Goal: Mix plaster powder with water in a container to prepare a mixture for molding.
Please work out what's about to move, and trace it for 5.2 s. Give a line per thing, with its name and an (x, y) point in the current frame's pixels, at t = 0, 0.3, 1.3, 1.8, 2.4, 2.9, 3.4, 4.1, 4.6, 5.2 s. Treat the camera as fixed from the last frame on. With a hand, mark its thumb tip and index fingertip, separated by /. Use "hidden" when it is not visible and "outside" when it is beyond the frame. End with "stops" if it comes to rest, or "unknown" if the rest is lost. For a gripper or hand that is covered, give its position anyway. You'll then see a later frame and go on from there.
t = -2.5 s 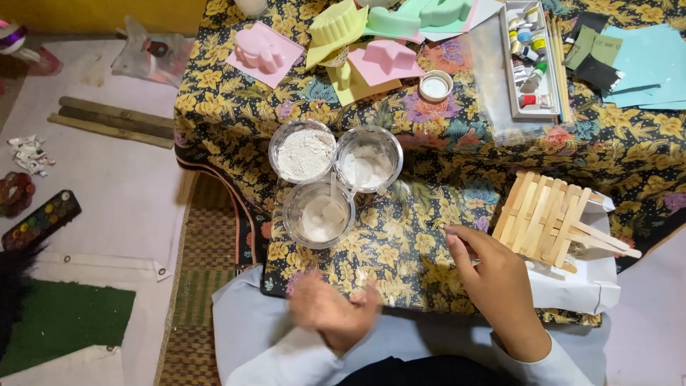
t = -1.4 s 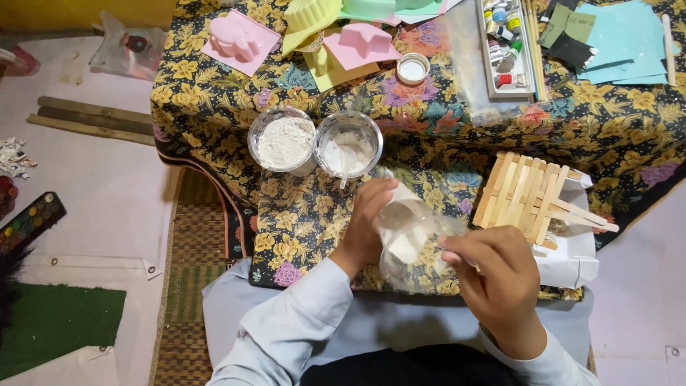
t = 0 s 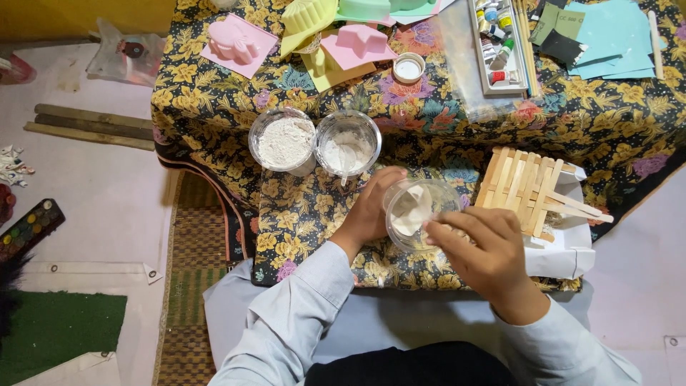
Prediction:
clear plastic cup with wet plaster mix: (420, 212) (421, 204) (405, 239) (403, 229) (407, 228) (384, 204) (384, 201) (385, 215) (379, 209) (386, 206)
clear plastic spoon: (420, 222) (414, 215) (356, 204) stops
clear plastic spoon: (345, 167) (345, 167) (345, 167) (342, 156) (372, 147) (384, 131) (440, 157) (419, 225) (346, 158) (376, 138)
left hand: (415, 214)/(405, 176) (415, 215)/(410, 174) (405, 247)/(378, 205) (406, 244)/(377, 205) (407, 247)/(380, 202) (400, 231)/(365, 192) (399, 234)/(361, 191) stops
right hand: (429, 236)/(422, 227) (420, 220)/(420, 218) (351, 173)/(343, 144) (344, 153)/(345, 150) (405, 123)/(390, 130) (441, 115)/(425, 116) (502, 135)/(484, 137) (467, 242)/(450, 235) (350, 149)/(350, 150) (418, 112)/(403, 121)

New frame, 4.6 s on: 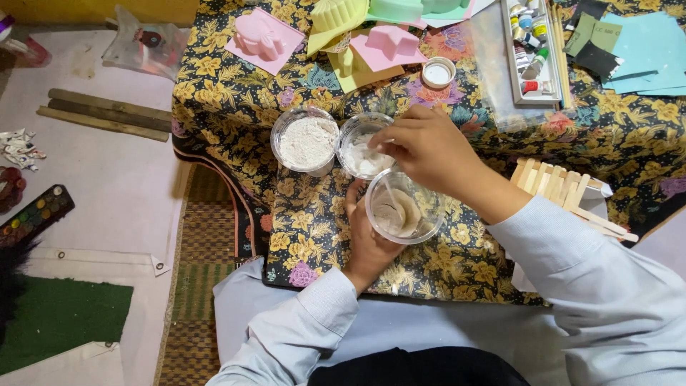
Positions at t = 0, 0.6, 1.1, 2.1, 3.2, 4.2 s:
clear plastic spoon: (375, 153) (405, 136) (441, 114) (409, 131) (406, 138) (449, 213)
right hand: (379, 145)/(378, 146) (450, 111)/(432, 119) (496, 93)/(478, 92) (437, 116)/(428, 117) (448, 118)/(431, 122) (494, 229)/(473, 218)

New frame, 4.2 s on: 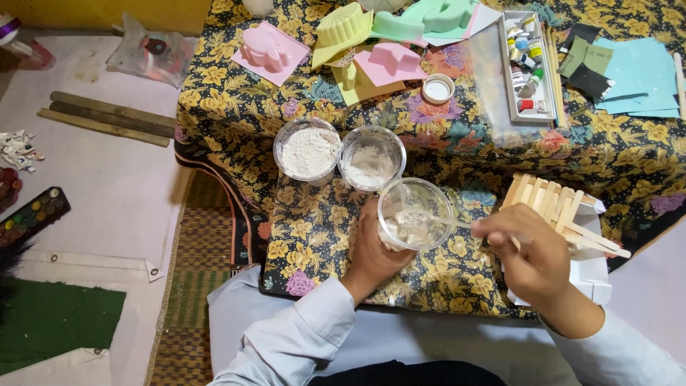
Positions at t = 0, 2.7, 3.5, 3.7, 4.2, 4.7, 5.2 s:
clear plastic cup with wet plaster mix: (414, 216) (428, 254) (446, 237) (451, 233) (455, 247) (461, 253) (459, 255)
clear plastic spoon: (450, 223) (413, 175) stops
clear plastic water bottle: hidden hidden (586, 212) (586, 226) (590, 237) (603, 239) (604, 233)
left hand: (419, 244)/(387, 198) (432, 286)/(403, 224) (462, 275)/(425, 206) (461, 270)/(424, 202) (453, 271)/(430, 215) (454, 278)/(433, 221) (459, 286)/(436, 219)

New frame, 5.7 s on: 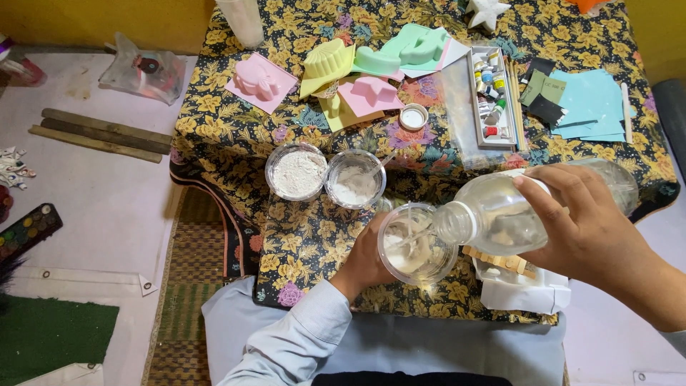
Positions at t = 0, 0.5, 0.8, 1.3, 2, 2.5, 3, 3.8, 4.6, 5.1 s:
clear plastic cup with wet plaster mix: (416, 244) (415, 245) (417, 241) (419, 241) (417, 264) (415, 260) (406, 256) (422, 230) (419, 217) (422, 225)
clear plastic water bottle: (531, 209) (528, 210) (526, 209) (535, 43) outside outside (386, 11) stops
left hand: (417, 271)/(403, 216) (415, 268)/(397, 212) (422, 261)/(412, 223) (428, 274)/(417, 211) (416, 266)/(400, 223) (418, 265)/(409, 222) (413, 251)/(404, 215) (408, 246)/(405, 204) (409, 250)/(398, 200) (418, 254)/(410, 213)
right hand: (507, 249)/(520, 184) (509, 248)/(518, 186) (512, 252)/(528, 173) (493, 74)/outside outside outside (390, 248)/(388, 206) (430, 238)/(425, 233) (435, 224)/(426, 214) (338, 31)/(324, 19)

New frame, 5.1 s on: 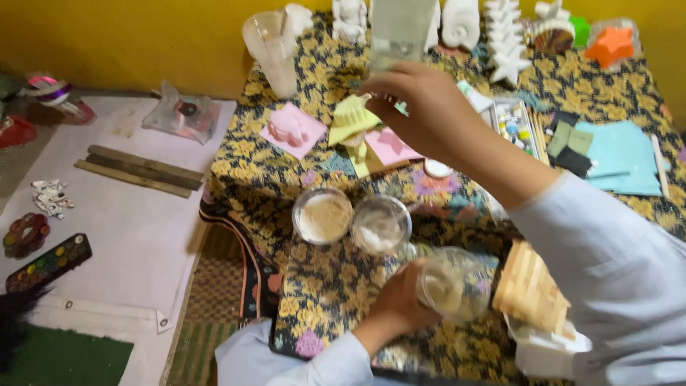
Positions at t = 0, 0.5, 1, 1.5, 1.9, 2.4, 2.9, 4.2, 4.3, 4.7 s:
clear plastic cup with wet plaster mix: (452, 284) (441, 273) (458, 283) (468, 315) (479, 347) (486, 344) (474, 344) (505, 363) stops
wooden popsicle stick: (283, 25) (272, 22) outside (521, 274) (470, 339) (473, 319) (463, 319) (456, 313) (455, 312) (466, 323)
clear plastic cup with a little plaster powder: (381, 224) (381, 224) (381, 224) (381, 224) (381, 224) (381, 224) (381, 224) (427, 272) (447, 306) (447, 306)
left hand: (448, 317)/(439, 270) (447, 310)/(434, 259) (457, 317)/(447, 272) (468, 336)/(448, 273) (468, 350)/(451, 292) (451, 348)/(416, 290) (423, 309)/(408, 287) (395, 280)/(366, 262) (404, 317)/(387, 295) (470, 275)/(468, 259)
right hand: (373, 104)/(360, 92) (273, 32)/(254, 21) outside (581, 272)/(578, 252) (480, 343)/(475, 340) (506, 329)/(500, 325) (499, 321)/(494, 315) (484, 320)/(479, 313) stops

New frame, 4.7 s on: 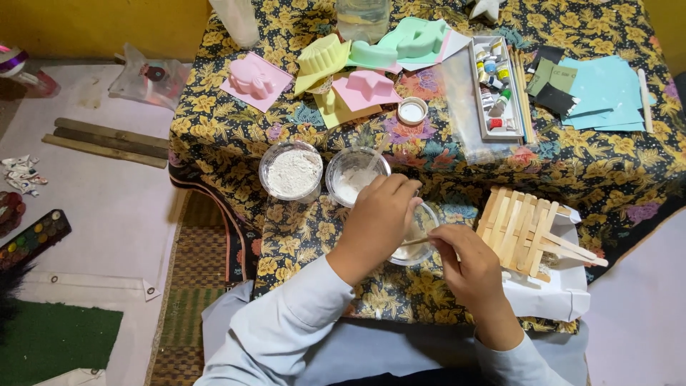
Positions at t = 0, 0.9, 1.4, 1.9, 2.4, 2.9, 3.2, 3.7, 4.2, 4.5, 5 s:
clear plastic spoon: (417, 202) (422, 192) hidden hidden hidden hidden hidden hidden (397, 195) (387, 216) (377, 218)
wooden popsicle stick: (418, 241) (431, 235) (428, 243) (432, 237) (437, 238) (438, 232) (435, 239) (441, 232) (441, 243) (453, 235) (429, 235)
left hand: (420, 198)/(419, 185) (427, 180)/(426, 174) (427, 176)/(429, 171) (423, 166)/(426, 159) (416, 161)/(419, 151) (417, 160)/(419, 152) (417, 157)/(417, 151) (415, 158)/(417, 151) (389, 166)/(392, 158) (347, 208)/(354, 202) (335, 217)/(330, 208)
right hand: (435, 236)/(429, 232) (461, 237)/(445, 240) (465, 241)/(443, 244) (472, 245)/(449, 245) (478, 250)/(466, 251) (477, 245)/(463, 246) (477, 248)/(458, 250) (485, 244)/(468, 244) (488, 251)/(476, 252) (500, 266)/(504, 261) (464, 277)/(460, 273)

